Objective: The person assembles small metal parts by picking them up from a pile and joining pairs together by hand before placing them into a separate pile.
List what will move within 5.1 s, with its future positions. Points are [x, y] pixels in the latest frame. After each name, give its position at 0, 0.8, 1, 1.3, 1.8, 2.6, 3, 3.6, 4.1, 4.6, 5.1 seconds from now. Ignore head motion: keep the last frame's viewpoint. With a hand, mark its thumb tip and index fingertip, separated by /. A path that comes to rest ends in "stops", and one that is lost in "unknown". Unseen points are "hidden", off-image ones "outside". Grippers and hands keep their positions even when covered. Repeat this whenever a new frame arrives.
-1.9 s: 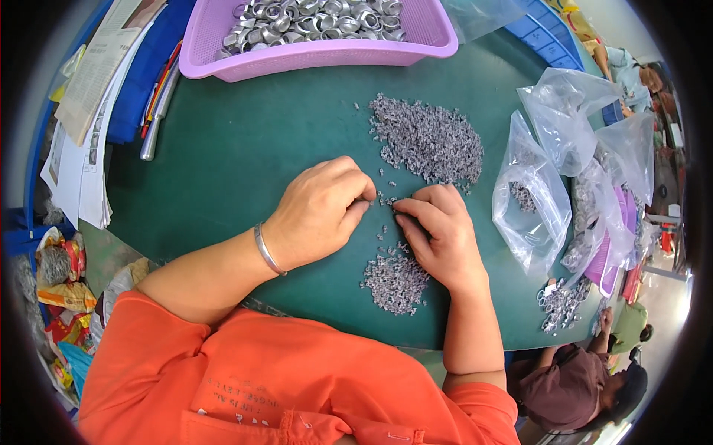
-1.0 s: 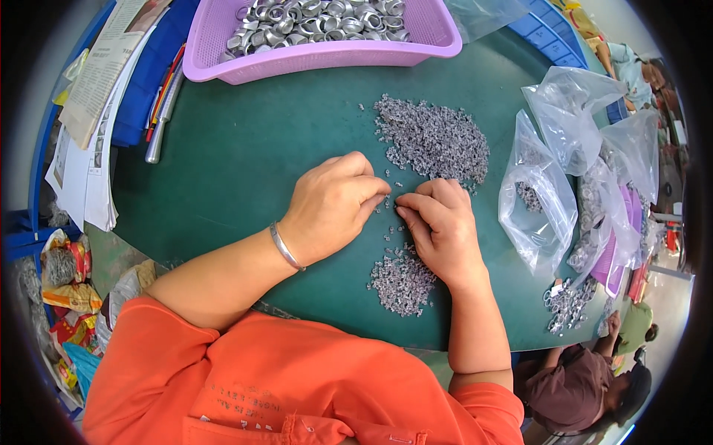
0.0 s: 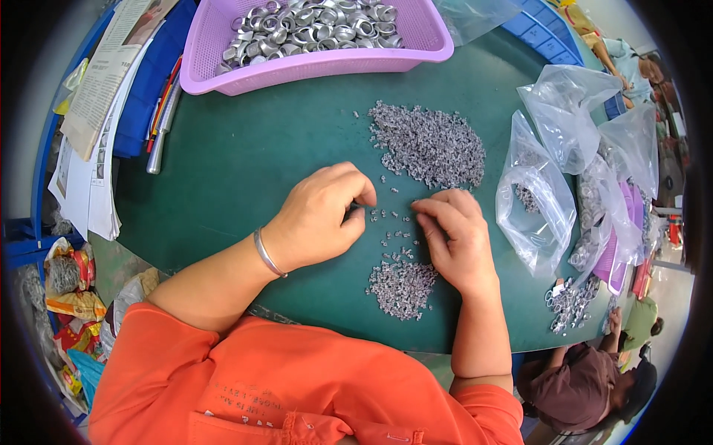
small grey metal part: hidden hidden hidden hidden hidden [379, 216] [376, 213] [384, 206] [394, 213] [381, 193] [386, 216]
small grey metal part: [414, 210] hidden hidden hidden hidden [406, 217] [408, 219] [404, 212] [399, 219] [391, 217] [415, 208]
left hand: [357, 209]/[366, 201] [361, 191]/[373, 177] [375, 181]/[379, 172] [366, 223]/[371, 214] [364, 182]/[382, 156] [371, 216]/[374, 211] [366, 212]/[368, 205] [375, 206]/[381, 200] [384, 210]/[387, 205] [373, 195]/[381, 190] [374, 218]/[377, 215]
right hand: [417, 218]/[415, 207] [407, 218]/[405, 209] [396, 195]/[397, 187] [407, 238]/[382, 218] [411, 206]/[388, 177] [412, 222]/[417, 214] [418, 227]/[419, 219] [410, 213]/[412, 209] [406, 224]/[407, 215] [395, 219]/[399, 215] [420, 214]/[422, 209]

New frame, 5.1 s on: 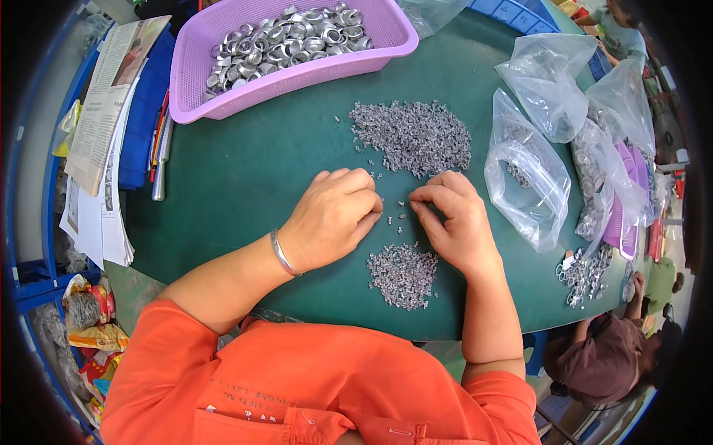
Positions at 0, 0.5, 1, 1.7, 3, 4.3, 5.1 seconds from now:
small grey metal part: [381, 211] [384, 216] [372, 193] [381, 216] hidden [383, 224] hidden
small grey metal part: [409, 200] [406, 206] [385, 217] [401, 207] hidden [412, 206] [439, 212]
left hand: [370, 215]/[372, 211] [369, 216]/[378, 214] [362, 194]/[365, 190] [367, 211]/[374, 206] [365, 213]/[388, 184] [376, 222]/[379, 216] [373, 206]/[380, 194]
right hand: [414, 205]/[415, 200] [414, 212]/[414, 207] [396, 224]/[396, 219] [412, 210]/[409, 204] [425, 215]/[401, 191] [420, 209]/[419, 201] [442, 218]/[442, 211]

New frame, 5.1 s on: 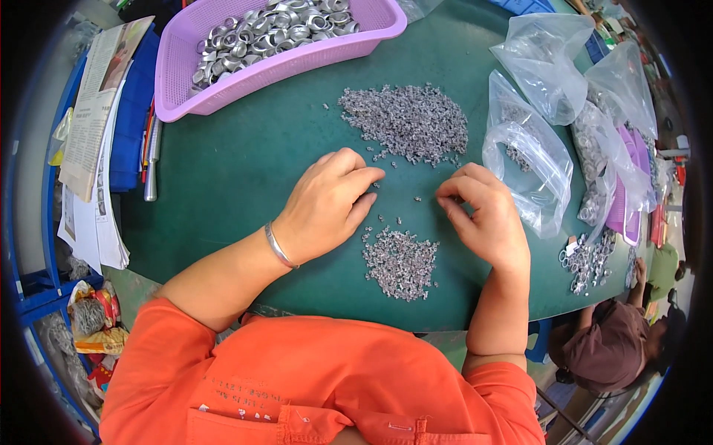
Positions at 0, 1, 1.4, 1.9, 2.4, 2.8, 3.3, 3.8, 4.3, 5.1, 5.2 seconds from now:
small grey metal part: [437, 198] [408, 191] [396, 189] [411, 192] [407, 200] [409, 206] [405, 205] [405, 201] hidden hidden hidden
left hand: [367, 195]/[374, 181] [359, 187]/[381, 147] [354, 184]/[371, 169] [358, 187]/[356, 181] [355, 187]/[360, 180] [355, 191]/[359, 183] [360, 194]/[364, 189] [356, 194]/[359, 189] [368, 187]/[370, 180] [366, 198]/[374, 188] [368, 191]/[378, 176]
right hand: [440, 205]/[439, 197] [416, 192]/[394, 167] [405, 192]/[404, 183] [415, 196]/[418, 189] [417, 201]/[419, 194] [416, 210]/[418, 203] [413, 207]/[415, 201] [411, 203]/[413, 196] [392, 199]/[395, 189] [400, 201]/[399, 194] [402, 198]/[400, 190]

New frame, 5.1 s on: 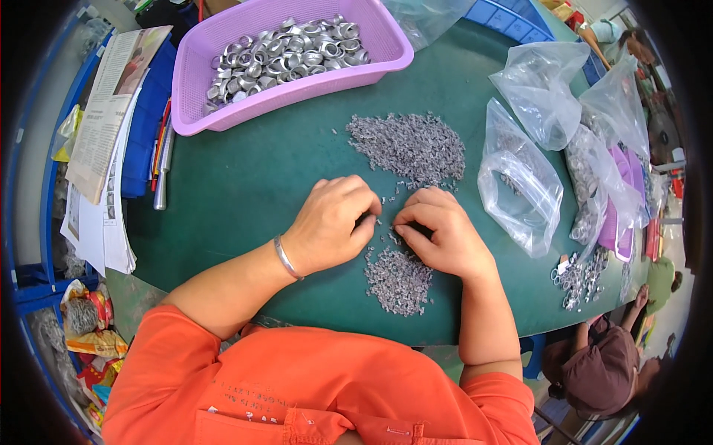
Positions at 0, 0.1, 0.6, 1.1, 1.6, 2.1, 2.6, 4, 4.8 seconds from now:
small grey metal part: hidden hidden hidden hidden [412, 210] [393, 214] [407, 212] hidden hidden
left hand: [369, 220]/[377, 210] [371, 213]/[381, 199] [376, 224]/[378, 218] [373, 221]/[379, 213] [374, 218]/[383, 208] [374, 215]/[377, 209] [373, 218]/[376, 214] [383, 238]/[387, 225] [376, 243]/[383, 240]
right hand: [401, 223]/[401, 216] [403, 220]/[402, 213] [401, 244]/[399, 239] [419, 208]/[405, 190] [421, 212]/[419, 204] [399, 217]/[403, 214] [412, 216]/[415, 211] [410, 231]/[407, 222] [457, 211]/[443, 188]

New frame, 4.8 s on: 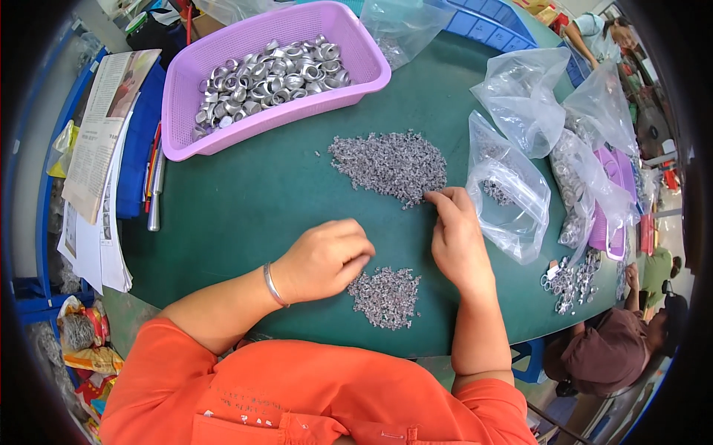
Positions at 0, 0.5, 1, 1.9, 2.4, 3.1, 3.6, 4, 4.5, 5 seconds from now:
small grey metal part: hidden hidden hidden hidden hidden [363, 240] [357, 231] [361, 228] [366, 224] [370, 226]
small grey metal part: hidden hidden [401, 226] [407, 230] [390, 246] [380, 244] [386, 233] [381, 234] [378, 228] [384, 223]
left hand: [361, 258]/[367, 255] [350, 231]/[359, 220] [352, 240]/[360, 235] [358, 247]/[365, 237] [354, 239]/[365, 225] [356, 241]/[355, 236] [352, 235]/[352, 229] [358, 241]/[357, 233] [356, 231]/[361, 224] [356, 232]/[367, 223]
right hand: [439, 223]/[424, 202] [406, 230]/[389, 214] [406, 235]/[404, 227] [409, 237]/[408, 230] [398, 249]/[396, 242] [387, 246]/[387, 243] [391, 237]/[392, 230] [388, 238]/[391, 231] [388, 237]/[385, 229] [393, 235]/[386, 225]

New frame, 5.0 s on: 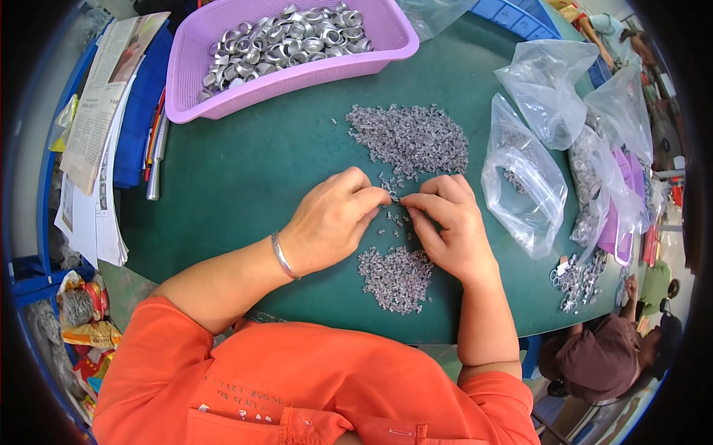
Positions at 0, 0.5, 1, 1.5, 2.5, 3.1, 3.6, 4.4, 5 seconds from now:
small grey metal part: [385, 204] hidden hidden hidden hidden hidden [377, 218] [388, 214] [395, 212]
small grey metal part: [401, 201] [404, 208] [406, 213] [409, 219] hidden hidden [384, 224] [411, 222] [427, 199]
left hand: [370, 209]/[383, 201] [362, 207]/[378, 201] [366, 222]/[388, 211] [372, 220]/[389, 206] [367, 266]/[386, 254] [363, 211]/[375, 197] [369, 221]/[373, 215] [382, 233]/[393, 224] [386, 216]/[388, 209]
right hand: [410, 215]/[403, 204] [408, 230]/[400, 222] [411, 237]/[401, 229] [414, 222]/[415, 213] [420, 259]/[398, 253] [423, 221]/[403, 208] [395, 229]/[393, 220] [416, 228]/[416, 221] [433, 203]/[432, 197]

